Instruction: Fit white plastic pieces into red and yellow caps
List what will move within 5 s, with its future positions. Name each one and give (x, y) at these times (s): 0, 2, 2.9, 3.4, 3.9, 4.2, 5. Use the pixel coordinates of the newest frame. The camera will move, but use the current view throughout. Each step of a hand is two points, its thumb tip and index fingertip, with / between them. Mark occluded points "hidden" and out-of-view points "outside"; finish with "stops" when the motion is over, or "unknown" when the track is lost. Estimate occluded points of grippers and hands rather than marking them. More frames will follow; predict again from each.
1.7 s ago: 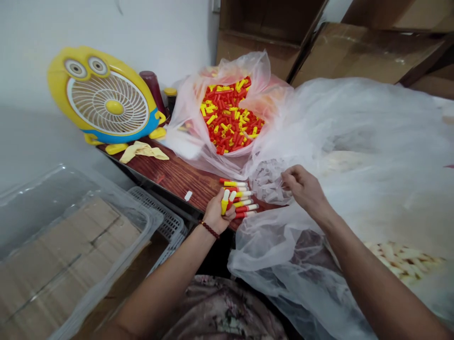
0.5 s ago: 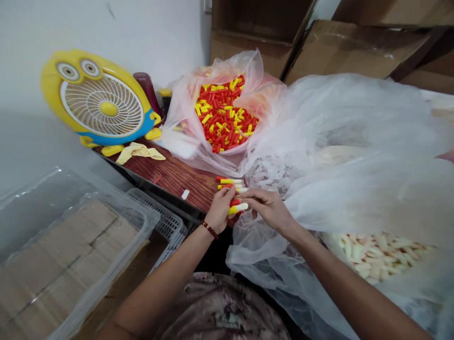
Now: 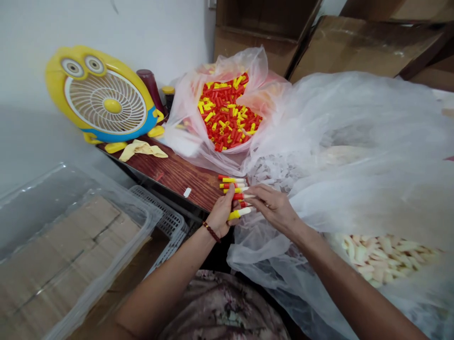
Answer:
bunch of red and yellow caps with white inserts: (239, 209) (226, 193) (234, 197) (237, 199) stops
left hand: (237, 182)/(243, 197) (215, 174)/(216, 181) (225, 179)/(225, 184) (230, 182)/(230, 185) unknown
right hand: (251, 198)/(242, 195) (253, 191)/(255, 190) (247, 204)/(246, 202) (249, 206)/(247, 205) (247, 207)/(243, 202) (244, 207)/(241, 201) (242, 204)/(239, 209)

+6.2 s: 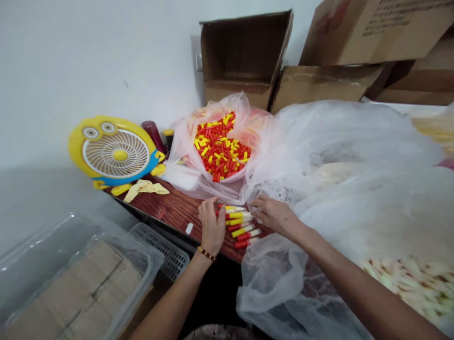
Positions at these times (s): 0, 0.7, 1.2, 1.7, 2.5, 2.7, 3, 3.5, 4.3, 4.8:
handful of red and yellow caps: hidden hidden hidden (224, 158) (218, 156) (218, 156) (217, 157) stops
left hand: (223, 204)/(220, 196) (225, 162)/(231, 160) (225, 158)/(225, 157) (228, 160)/(228, 159) (218, 148)/(217, 150) stops
right hand: (253, 208)/(251, 208) (241, 163)/(238, 167) (234, 164)/(235, 163) (232, 155)/(233, 157) (236, 158)/(238, 159) (235, 161)/(237, 160) (229, 152)/(228, 153) (221, 150)/(221, 152) (228, 154)/(228, 154) (221, 149)/(222, 153)

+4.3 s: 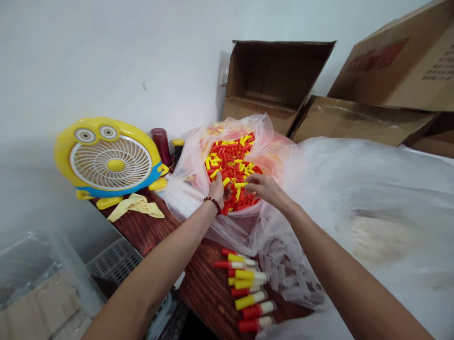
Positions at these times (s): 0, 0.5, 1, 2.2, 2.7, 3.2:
right hand: (245, 186)/(244, 186) (237, 180)/(237, 183) (245, 194)/(244, 194) (230, 184)/(228, 184) (233, 187)/(232, 187) (236, 182)/(234, 184)

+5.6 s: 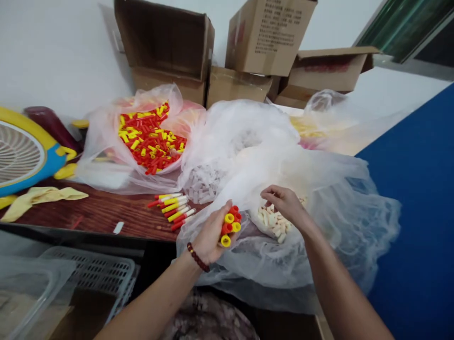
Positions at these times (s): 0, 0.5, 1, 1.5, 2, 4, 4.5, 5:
handful of red and yellow caps: (230, 226) (238, 236) (244, 244) (246, 246) (247, 244) (246, 238) (242, 230) (244, 229)
white plastic piece: hidden hidden (257, 227) (254, 233) hidden (254, 221) (247, 213) (248, 211)
white plastic piece: hidden hidden hidden hidden hidden (251, 228) (248, 221) (249, 219)
right hand: (263, 194)/(262, 198) (268, 220)/(269, 223) (258, 227)/(255, 231) (254, 233)/(249, 236) (252, 232)/(248, 236) (256, 232)/(251, 237) (278, 214)/(277, 217) (273, 212)/(275, 213)

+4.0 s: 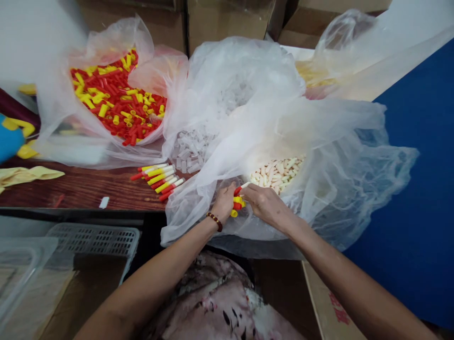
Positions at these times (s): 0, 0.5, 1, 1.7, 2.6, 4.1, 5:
handful of red and yellow caps: (238, 202) (233, 195) (235, 194) (236, 196) (240, 196) (233, 193) (234, 196)
white plastic piece: (245, 185) (239, 178) (240, 176) (242, 180) (246, 181) (239, 178) (242, 181)
left hand: (238, 182)/(238, 195) (232, 177)/(237, 185) (231, 176)/(237, 184) (233, 178)/(240, 184) (235, 181)/(239, 191) (230, 176)/(238, 185) (231, 178)/(237, 188)
right hand: (247, 196)/(242, 201) (273, 176)/(272, 180) (266, 175)/(268, 176) (248, 189)/(244, 194) (242, 196)/(240, 199) (244, 191)/(244, 192) (242, 195)/(243, 200)

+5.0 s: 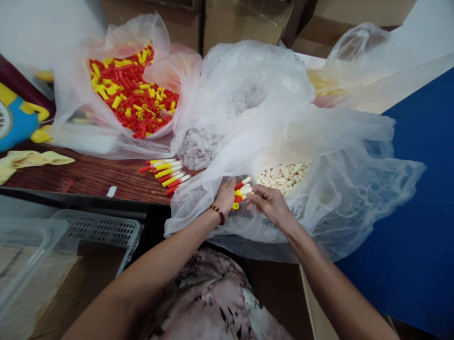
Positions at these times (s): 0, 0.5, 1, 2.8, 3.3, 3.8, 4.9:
white plastic piece: (247, 195) (247, 189) (246, 184) hidden hidden hidden hidden
right hand: (247, 194)/(247, 199) (268, 182)/(264, 179) (287, 183)/(283, 186) (255, 195)/(249, 194) (250, 196)/(246, 199) unknown

